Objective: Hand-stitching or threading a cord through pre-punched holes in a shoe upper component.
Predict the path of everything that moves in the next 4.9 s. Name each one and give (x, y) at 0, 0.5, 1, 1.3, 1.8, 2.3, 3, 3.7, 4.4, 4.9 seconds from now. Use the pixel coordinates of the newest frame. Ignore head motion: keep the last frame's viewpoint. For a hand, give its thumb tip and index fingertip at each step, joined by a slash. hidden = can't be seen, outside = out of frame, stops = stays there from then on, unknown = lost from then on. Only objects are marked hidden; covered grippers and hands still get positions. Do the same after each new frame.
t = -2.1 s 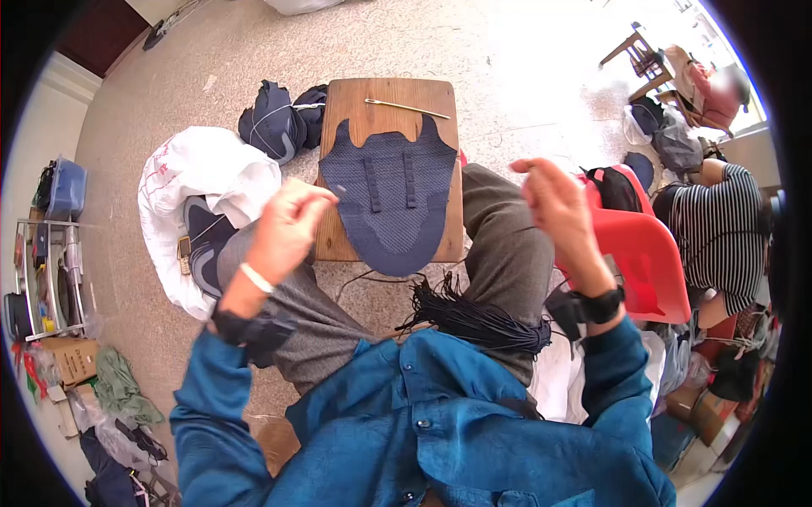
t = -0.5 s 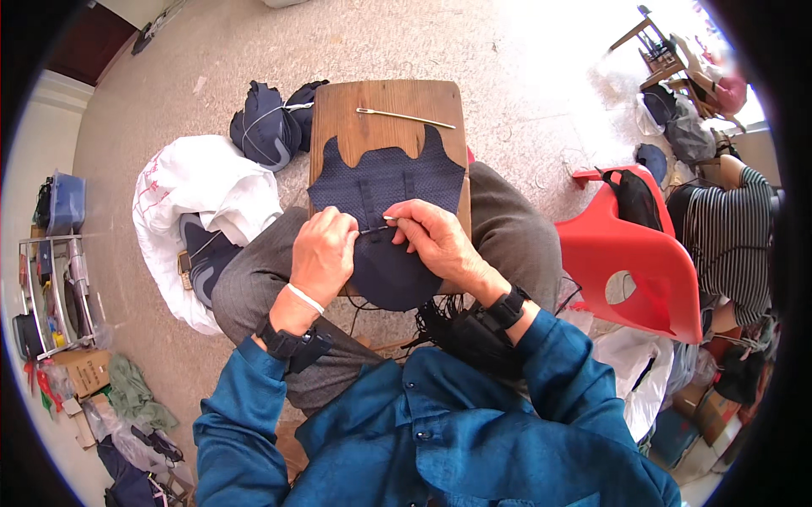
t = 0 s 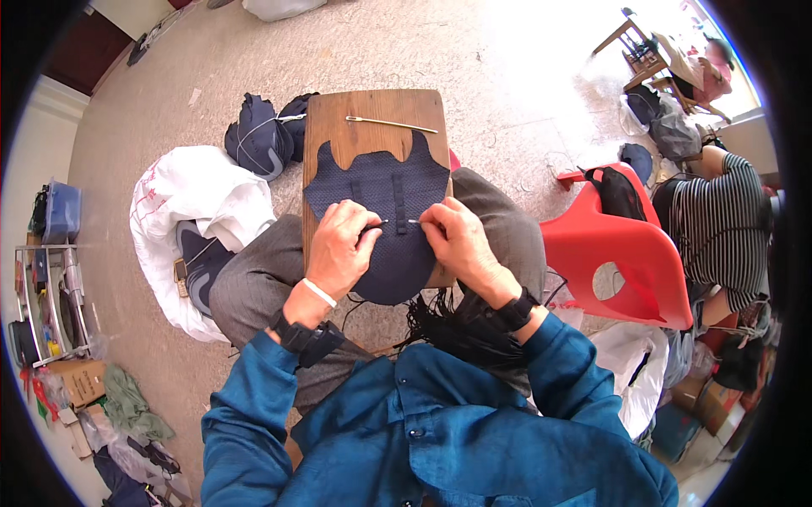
navy mesh shoe upper: (379, 213) (383, 207) (384, 207) (388, 209) (390, 217) (388, 217) (390, 220) (387, 223) (387, 244) (387, 244)
left hand: (376, 233)/(375, 223) (398, 234)/(395, 222) (394, 228)/(392, 215) (396, 222)/(394, 219) (394, 225)/(390, 220) (394, 229)/(385, 222) (389, 224)/(383, 220) (352, 203)/(358, 210) (330, 212)/(341, 210) (370, 221)/(364, 222)
right hand: (426, 223)/(425, 221) (424, 226)/(424, 223) (424, 218)/(420, 213) (420, 234)/(420, 210) (427, 222)/(426, 217) (426, 224)/(423, 219) (425, 228)/(420, 217) (423, 227)/(421, 216) (426, 297)/(430, 298) (417, 211)/(416, 174)

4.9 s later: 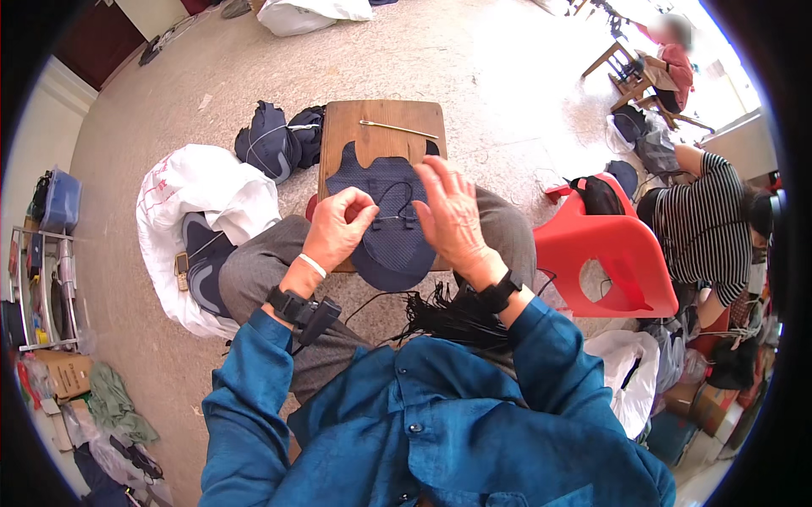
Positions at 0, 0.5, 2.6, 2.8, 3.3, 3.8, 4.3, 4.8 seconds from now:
black shoelace with clear tips: (396, 217) (381, 202) (397, 212) (398, 207) (406, 212) (395, 218) (395, 240) (381, 227)
left hand: (377, 210)/(371, 211) (369, 196)/(372, 194) (390, 175)/(394, 165) (399, 170)/(400, 158) (410, 181)/(414, 171) (388, 199)/(396, 200) (370, 244)/(375, 243) (382, 188)/(384, 176)
right hand: (419, 202)/(420, 168) (393, 227)/(387, 222) (407, 178)/(402, 173) (407, 164)/(406, 160) (411, 166)/(411, 163) (380, 195)/(378, 164) (382, 188)/(381, 165) (382, 204)/(365, 202)

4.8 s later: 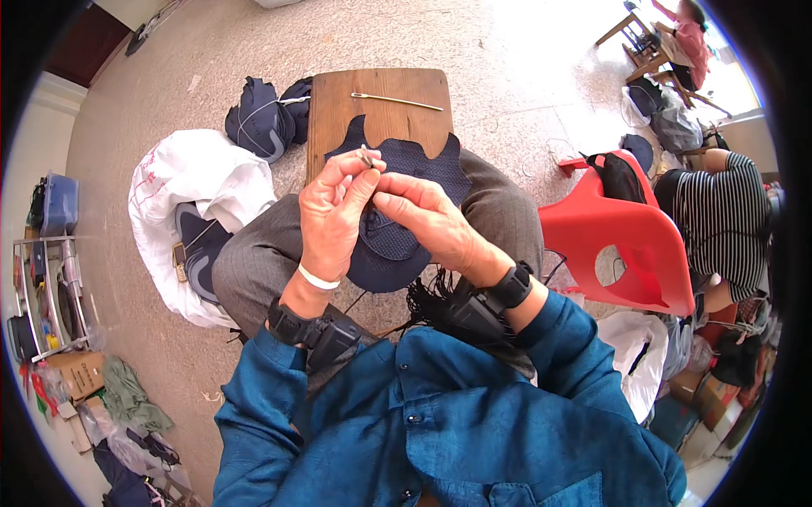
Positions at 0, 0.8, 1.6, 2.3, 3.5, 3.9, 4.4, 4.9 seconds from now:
black shoelace with clear tips: (377, 222) (397, 192) (416, 196) (403, 188) (404, 179) (407, 182) (390, 167) (387, 171)
left hand: (376, 175)/(378, 161) (393, 267)/(373, 194) (391, 241)/(390, 224) (384, 222)/(381, 217) (403, 186)/(401, 162) (418, 152)/(422, 167) (408, 125)/(417, 133) (380, 97)/(396, 93)
right hand: (376, 196)/(357, 192) (423, 102)/(410, 109) (413, 116)/(397, 130) (406, 168)/(393, 180) (406, 83)/(387, 96) (440, 151)/(423, 136) (393, 208)/(386, 189) (396, 202)/(393, 195)

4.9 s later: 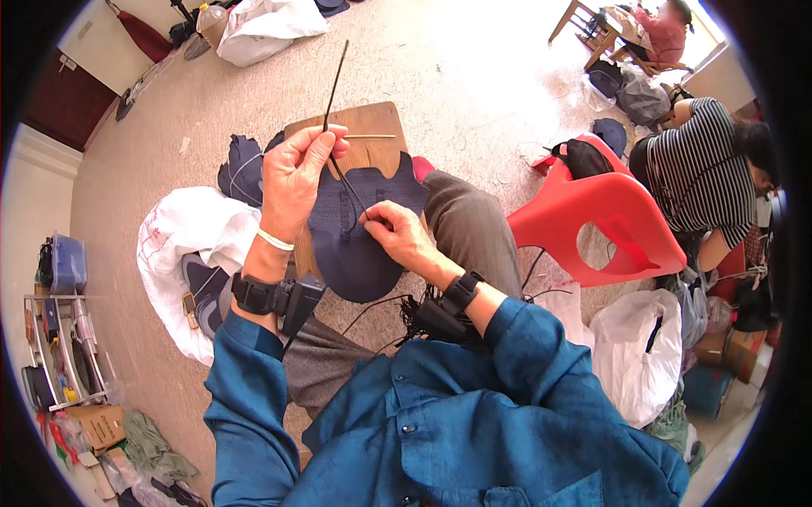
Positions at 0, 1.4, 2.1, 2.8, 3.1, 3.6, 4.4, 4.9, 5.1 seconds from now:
navy mesh shoe upper: (357, 228) (366, 223) (370, 222) (367, 227) (364, 229) (368, 228) stops
black shoelace with clear tips: (351, 196) (356, 226) (370, 233) (378, 232) (367, 229) (358, 217) (376, 215) (369, 195) (368, 194)
left hand: (328, 135)/(342, 130) (351, 245)/(345, 220) (356, 246)/(348, 222) (389, 281)/(391, 258) (380, 274)/(379, 256) (347, 223)/(354, 207) (377, 250)/(356, 219) stops
right hand: (369, 224)/(365, 219) (365, 247)/(357, 236) (392, 227)/(387, 216) (382, 188)/(388, 191) (372, 206)/(378, 206) (364, 235)/(369, 224) (375, 175)/(373, 187) (372, 120)/(362, 129) (375, 118)/(363, 124)

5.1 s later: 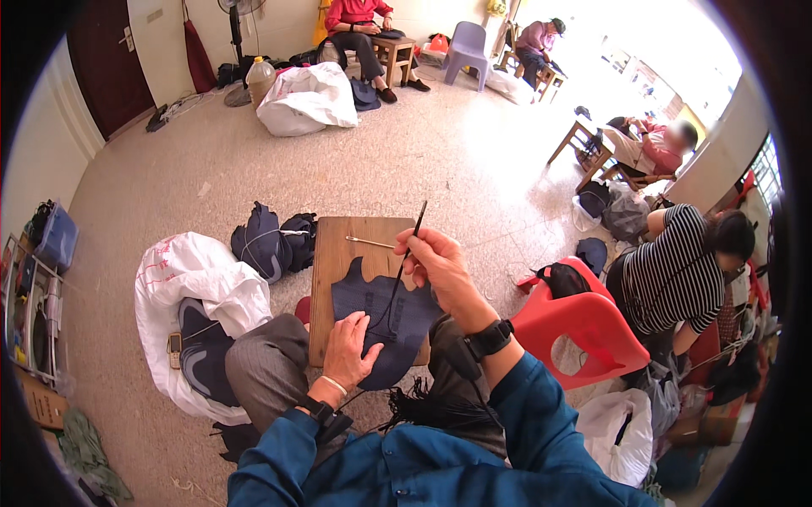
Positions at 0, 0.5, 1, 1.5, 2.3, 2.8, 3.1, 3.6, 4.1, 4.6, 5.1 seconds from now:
black shoelace with clear tips: (392, 297) (390, 302) (390, 300) (391, 299) (388, 300) (367, 314) (365, 306) (369, 310) (380, 315) (373, 309) (377, 307)
left hand: (379, 346)/(368, 316) (384, 334)/(377, 313) (391, 294)/(397, 294) (396, 261)/(405, 261) (399, 261)/(405, 258) (349, 285)/(357, 288) (356, 313)/(361, 308) (357, 329)/(366, 311) (355, 330)/(360, 321) (369, 336)/(367, 310) (370, 336)/(370, 309)
right hand: (411, 237)/(399, 239) (420, 243)/(405, 242) (417, 282)/(406, 269) (388, 337)/(384, 323) (390, 336)/(384, 323) (376, 337)/(370, 327) (366, 325)/(367, 318) (371, 336)/(377, 334) (401, 322)/(399, 320) (384, 315)/(388, 313) (385, 307)/(391, 307)

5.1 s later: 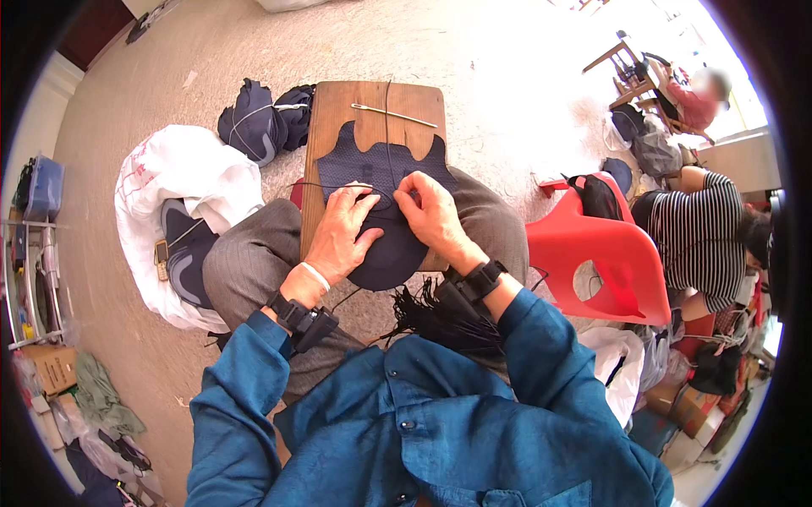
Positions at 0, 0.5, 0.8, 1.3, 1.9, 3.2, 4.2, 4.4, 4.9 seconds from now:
black shoelace with clear tips: (387, 194) (396, 179) (393, 172) (400, 156) (403, 158) (397, 168) (395, 187) (387, 210) (373, 210)
left hand: (376, 230)/(378, 196) (384, 189)/(385, 180) (387, 230)/(360, 177) (390, 231)/(362, 180) unknown
right hand: (397, 195)/(404, 194) (384, 208)/(390, 208) (387, 178)/(394, 178) (416, 100)/(417, 108) (422, 95)/(427, 113) (401, 122)/(402, 133) (467, 150)/(456, 155) (465, 152)/(453, 152) (447, 201)/(447, 195)

